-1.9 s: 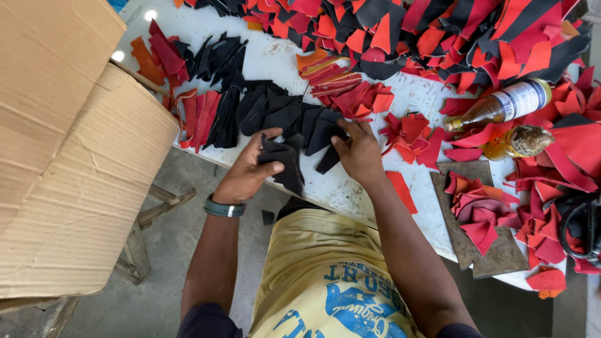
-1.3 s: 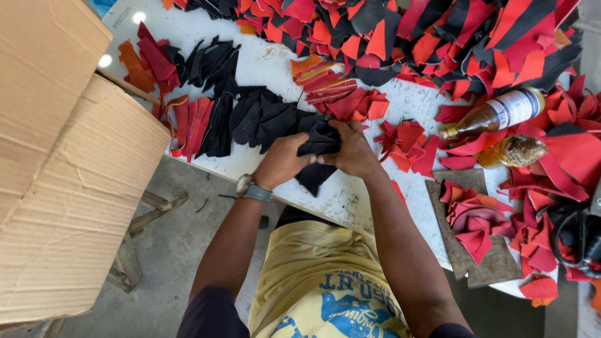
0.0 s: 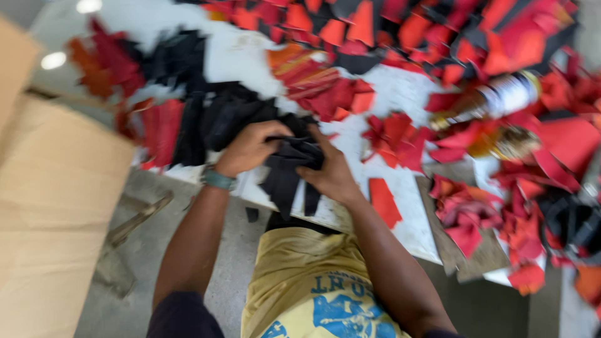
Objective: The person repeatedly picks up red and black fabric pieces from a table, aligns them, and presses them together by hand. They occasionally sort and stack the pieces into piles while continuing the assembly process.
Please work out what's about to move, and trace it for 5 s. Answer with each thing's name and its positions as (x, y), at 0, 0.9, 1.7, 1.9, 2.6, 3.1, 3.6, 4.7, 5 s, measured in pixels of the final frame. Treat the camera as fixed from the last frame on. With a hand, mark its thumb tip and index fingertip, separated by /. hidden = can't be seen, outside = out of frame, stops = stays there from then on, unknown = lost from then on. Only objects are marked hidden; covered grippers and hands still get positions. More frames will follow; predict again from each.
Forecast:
bundle of black fabric pieces: (291, 169) (290, 190) (293, 179) (292, 160) (379, 129) (312, 182) stops
small stack of black fabric pieces: (298, 130) (298, 130) (298, 130) (298, 130) (298, 130) (298, 130) (300, 119) (300, 113) (324, 141)
left hand: (283, 146)/(291, 138) (283, 136)/(279, 106) (278, 122)/(277, 128) (282, 138)/(289, 134) (307, 196)/(305, 172) (280, 128)/(277, 115) (302, 125)/(288, 103) (291, 103)/(303, 99) (305, 126)/(321, 120)
right hand: (300, 171)/(312, 124) (310, 201)/(315, 190) (305, 178)/(326, 124) (300, 164)/(309, 125) (400, 142)/(410, 129) (325, 181)/(329, 157) (327, 167)/(336, 147) (368, 141)/(380, 135) (334, 144)/(346, 113)

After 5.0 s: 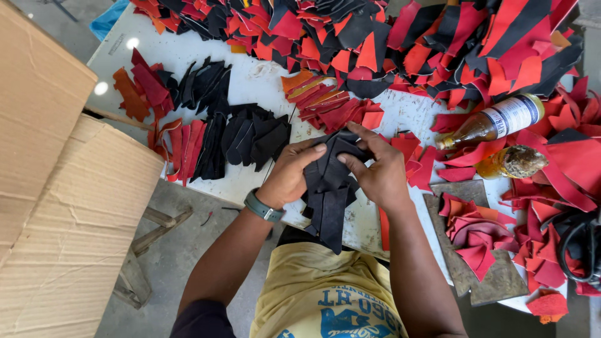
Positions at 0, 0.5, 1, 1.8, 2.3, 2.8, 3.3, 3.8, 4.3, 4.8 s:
small stack of black fabric pieces: (333, 160) (341, 203) (317, 187) hidden hidden hidden hidden hidden hidden hidden
fanned bunch of black fabric pieces: (255, 135) (255, 135) (255, 135) (244, 132) (246, 129) (242, 123) (254, 105) (269, 100) (262, 105) (262, 105)
left hand: (317, 146)/(331, 141) (274, 146)/(271, 128) (290, 170)/(290, 163) (263, 164)/(262, 135) (253, 144)/(244, 112) (254, 149)/(254, 119) (253, 112)/(250, 88) (261, 138)/(245, 96) (260, 116)/(259, 106) (258, 101)/(254, 106)
right hand: (344, 163)/(355, 135) (358, 196)/(363, 171) (332, 157)/(327, 141) (288, 153)/(272, 127) (273, 123)/(283, 116) (283, 161)/(269, 118) (291, 105)/(295, 101) (295, 102)/(302, 102) (297, 102)/(302, 88) (297, 100)/(307, 105)

